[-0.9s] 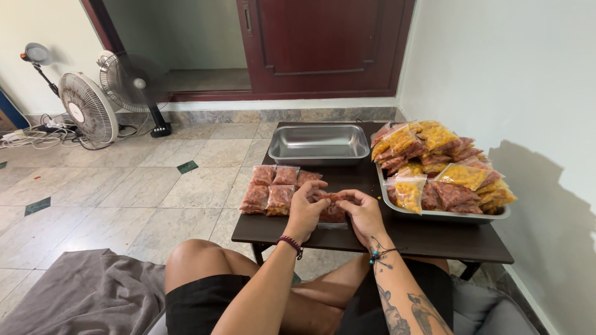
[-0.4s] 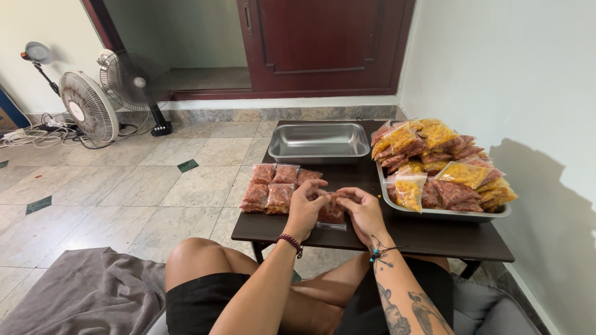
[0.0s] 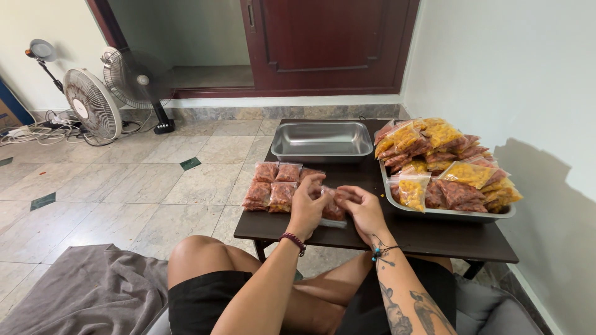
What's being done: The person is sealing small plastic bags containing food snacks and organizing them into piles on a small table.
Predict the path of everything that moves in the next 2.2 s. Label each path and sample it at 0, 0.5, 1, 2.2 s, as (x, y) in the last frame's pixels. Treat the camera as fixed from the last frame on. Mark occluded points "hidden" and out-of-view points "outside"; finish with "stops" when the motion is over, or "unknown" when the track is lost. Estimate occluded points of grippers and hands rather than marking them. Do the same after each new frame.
small zip bag of reddish snacks: (333, 207) (334, 195) stops

